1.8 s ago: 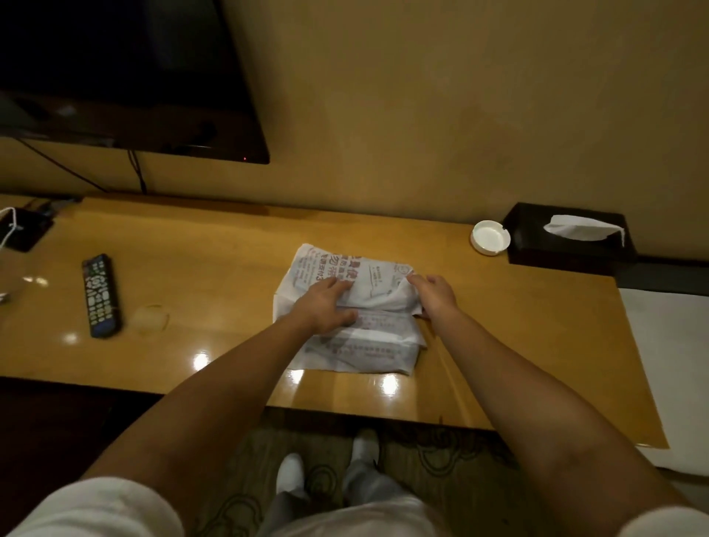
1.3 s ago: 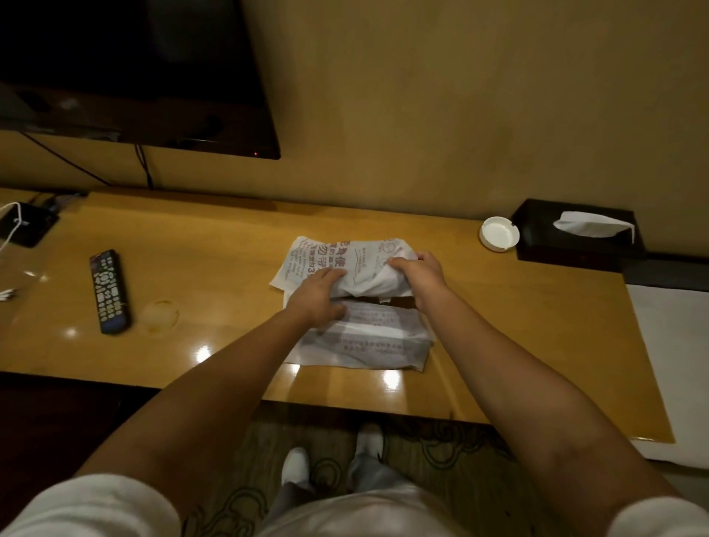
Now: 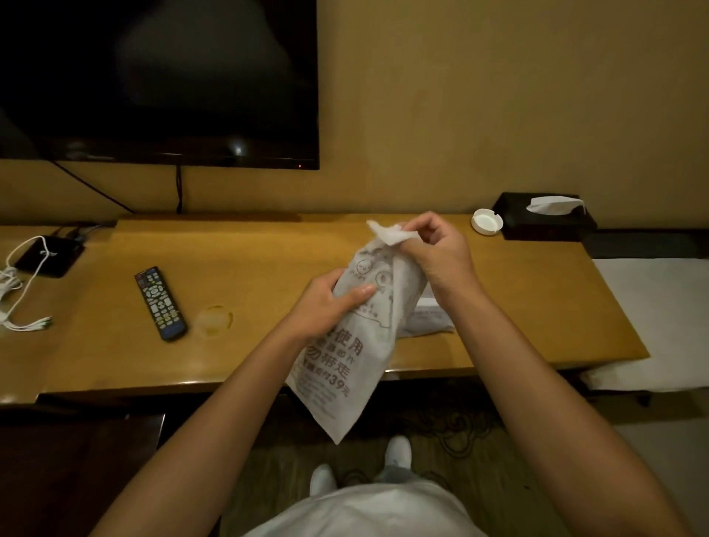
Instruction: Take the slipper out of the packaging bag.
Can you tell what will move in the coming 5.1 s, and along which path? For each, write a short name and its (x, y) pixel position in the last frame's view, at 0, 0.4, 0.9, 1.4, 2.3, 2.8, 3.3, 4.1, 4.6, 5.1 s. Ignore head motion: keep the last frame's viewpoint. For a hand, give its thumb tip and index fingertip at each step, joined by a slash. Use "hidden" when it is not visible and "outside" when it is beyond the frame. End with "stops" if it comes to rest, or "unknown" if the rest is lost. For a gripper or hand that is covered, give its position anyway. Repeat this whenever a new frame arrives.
white slipper bag with large red print: (354, 338) (345, 351) (354, 346) (363, 343) (334, 364) (348, 335) (342, 356) (261, 286) (259, 300) (223, 296)
gray slipper: hidden hidden hidden (394, 299) (388, 256) (394, 285) (385, 291) (425, 262) (400, 278) (354, 315)
gray slipper: hidden hidden hidden (407, 273) (382, 236) (380, 259) (398, 233) (446, 246) (468, 252) (393, 252)
left hand: (374, 284)/(372, 280) (341, 299)/(342, 287) (358, 314)/(356, 297) (346, 304)/(354, 278) (341, 280)/(350, 262) (362, 297)/(363, 281) (362, 323)/(361, 294) (244, 238)/(241, 244) (269, 227)/(240, 216) (372, 280)/(361, 280)
right hand: (392, 245)/(402, 235) (425, 300)/(427, 292) (408, 274)/(404, 274) (398, 276)/(394, 287) (330, 298)/(327, 293) (386, 255)/(383, 251) (391, 253)/(397, 226) (501, 246)/(510, 248) (458, 251)/(468, 250) (399, 257)/(404, 260)

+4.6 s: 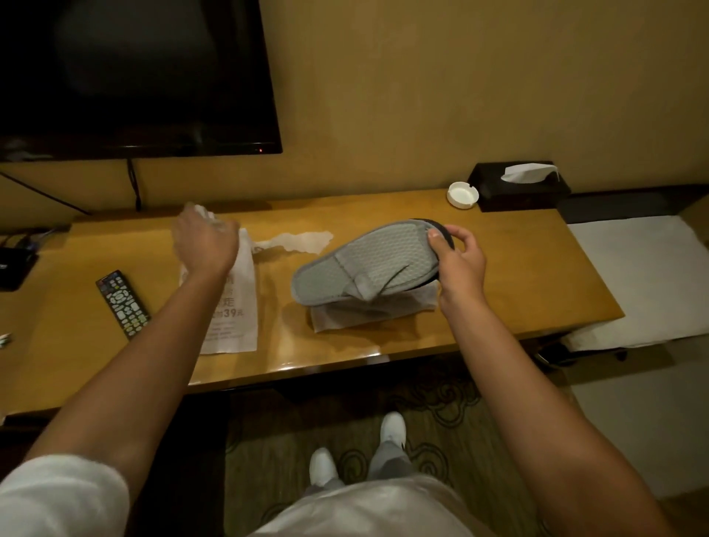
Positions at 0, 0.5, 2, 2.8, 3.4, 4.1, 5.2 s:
white slipper bag with large red print: (233, 297) (196, 296) stops
white slipper bag with center seam: (374, 310) (374, 310) (389, 287) (365, 292) (300, 328) (291, 321) (329, 343)
gray slipper: (371, 264) (328, 306) (263, 300) stops
gray slipper: (441, 230) (365, 236) hidden hidden hidden hidden hidden
dark brown woven slipper: hidden hidden hidden hidden hidden (313, 226) (377, 277)
left hand: (232, 219)/(200, 210) (344, 267)/(335, 267) (373, 322)/(366, 274) (359, 346)/(335, 287) (299, 270)/(315, 275) (269, 247)/(291, 250) (344, 294)/(345, 282)
right hand: (430, 230)/(441, 228) (371, 240)/(377, 243) (417, 302)/(411, 305) (390, 242)/(383, 242) (354, 224)/(356, 238) (399, 223)/(389, 222) (360, 283)/(369, 265)

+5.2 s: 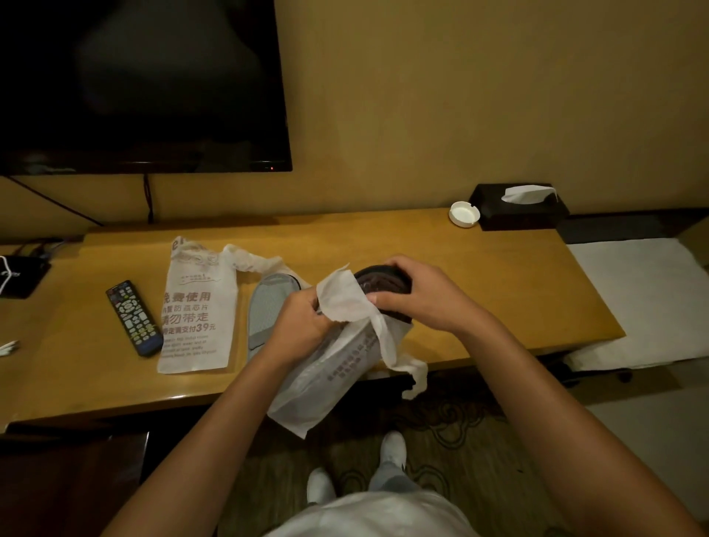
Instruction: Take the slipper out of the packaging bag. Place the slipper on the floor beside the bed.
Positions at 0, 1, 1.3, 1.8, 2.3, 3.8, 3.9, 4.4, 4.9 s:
white slipper bag with center seam: (335, 354) (297, 312) (317, 330) (188, 308) (165, 313) stops
gray slipper: (270, 310) (270, 310) (270, 310) (270, 310) (270, 310) (291, 389) (295, 406) outside hidden
dark brown woven slipper: (382, 290) (442, 251) (396, 322) (353, 340) (344, 340) (357, 338) (357, 338) (251, 449) outside
left hand: (349, 306)/(351, 295) (289, 285)/(281, 243) (305, 275)/(310, 240) (171, 251)/(160, 240) (236, 298)/(227, 286) (296, 393)/(284, 378) (300, 407)/(287, 386) outside unknown
right hand: (366, 296)/(375, 279) (503, 198)/(526, 191) (415, 246)/(429, 235) (352, 277)/(361, 269) (342, 278)/(354, 272) (357, 355)/(354, 348) (359, 357)/(355, 344) (272, 492)/(256, 450) outside

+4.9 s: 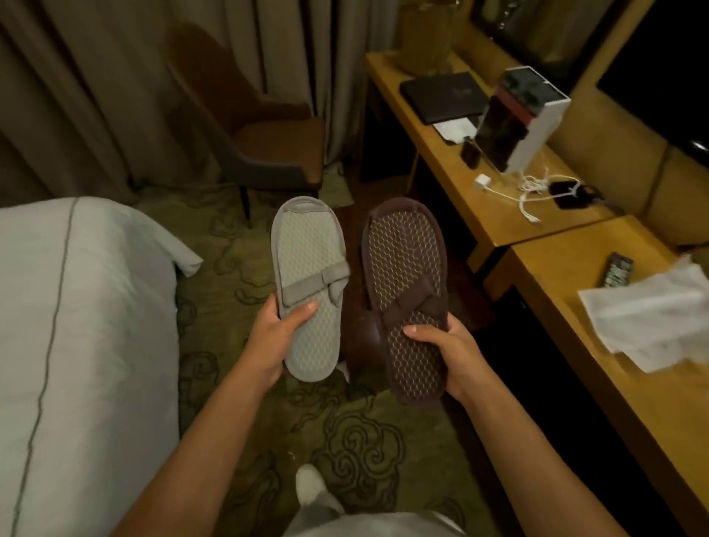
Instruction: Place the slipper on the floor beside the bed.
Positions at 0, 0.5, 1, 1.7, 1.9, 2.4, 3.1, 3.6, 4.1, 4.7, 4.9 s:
gray slipper: (310, 288) (99, 175) (19, 36) outside outside outside outside outside outside outside outside
dark brown woven slipper: (407, 297) (204, 182) (103, 85) (18, 11) (6, 7) outside outside outside outside outside outside
dark brown woven slipper: hidden hidden hidden (21, 3) (31, 10) (3, 12) outside outside outside outside (3, 179)
left hand: (318, 302)/(306, 280) (161, 236)/(166, 223) (92, 104)/(107, 113) (35, 32)/(48, 54) (29, 36)/(34, 49) outside/(10, 43) outside outside outside outside outside
right hand: (403, 332)/(405, 307) (226, 221)/(232, 205) (131, 127)/(134, 111) (34, 15)/(49, 43) (18, 8)/(37, 26) (0, 20)/outside outside outside outside (6, 171)/(7, 179) (22, 186)/(20, 191)

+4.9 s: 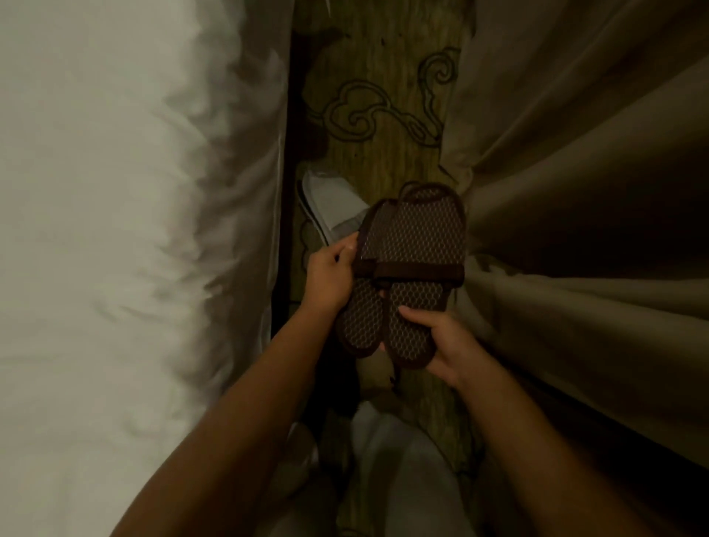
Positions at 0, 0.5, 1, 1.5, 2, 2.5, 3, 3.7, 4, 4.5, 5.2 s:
gray slipper: (335, 210) (333, 293) (341, 327) (343, 346) (349, 318) hidden hidden hidden hidden hidden hidden
dark brown woven slipper: (367, 282) (364, 255) (334, 236) (341, 233) (341, 233) hidden hidden hidden hidden hidden hidden
dark brown woven slipper: (424, 273) (414, 232) (370, 247) (367, 264) (367, 264) hidden hidden hidden hidden hidden hidden
left hand: (349, 244)/(360, 235) (341, 307)/(346, 299) (349, 348)/(355, 341) (347, 362)/(356, 353) (344, 333)/(330, 278) unknown
right hand: (395, 313)/(384, 302) (388, 268)/(390, 259) (344, 258)/(349, 261) (363, 290)/(363, 295) (348, 259)/(360, 275) unknown

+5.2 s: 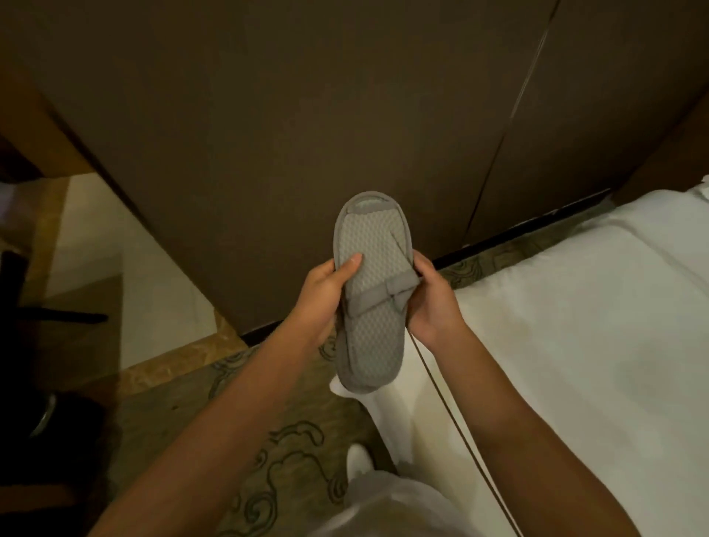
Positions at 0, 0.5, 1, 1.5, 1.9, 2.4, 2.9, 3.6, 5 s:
gray slipper: (373, 288) (402, 177) (433, 150) (474, 150) (501, 163) (498, 185) (475, 233) (461, 264) (459, 278)
gray slipper: (346, 360) (439, 191) (457, 170) (497, 164) (527, 181) (524, 201) (498, 248) (481, 279) (478, 290)
left hand: (359, 255)/(368, 254) (403, 154)/(408, 156) (441, 132)/(444, 137) (484, 130)/(487, 137) (509, 146)/(511, 152) (500, 177)/(502, 179) (477, 226)/(477, 227) (463, 258)/(461, 257) (459, 280)/(459, 277)
right hand: (412, 254)/(394, 253) (431, 195)/(434, 192) (454, 168)/(456, 168) (497, 159)/(494, 164) (534, 178)/(539, 185) (528, 201)/(527, 204) (501, 250)/(503, 252) (487, 277)/(493, 283) (471, 288)/(470, 296)

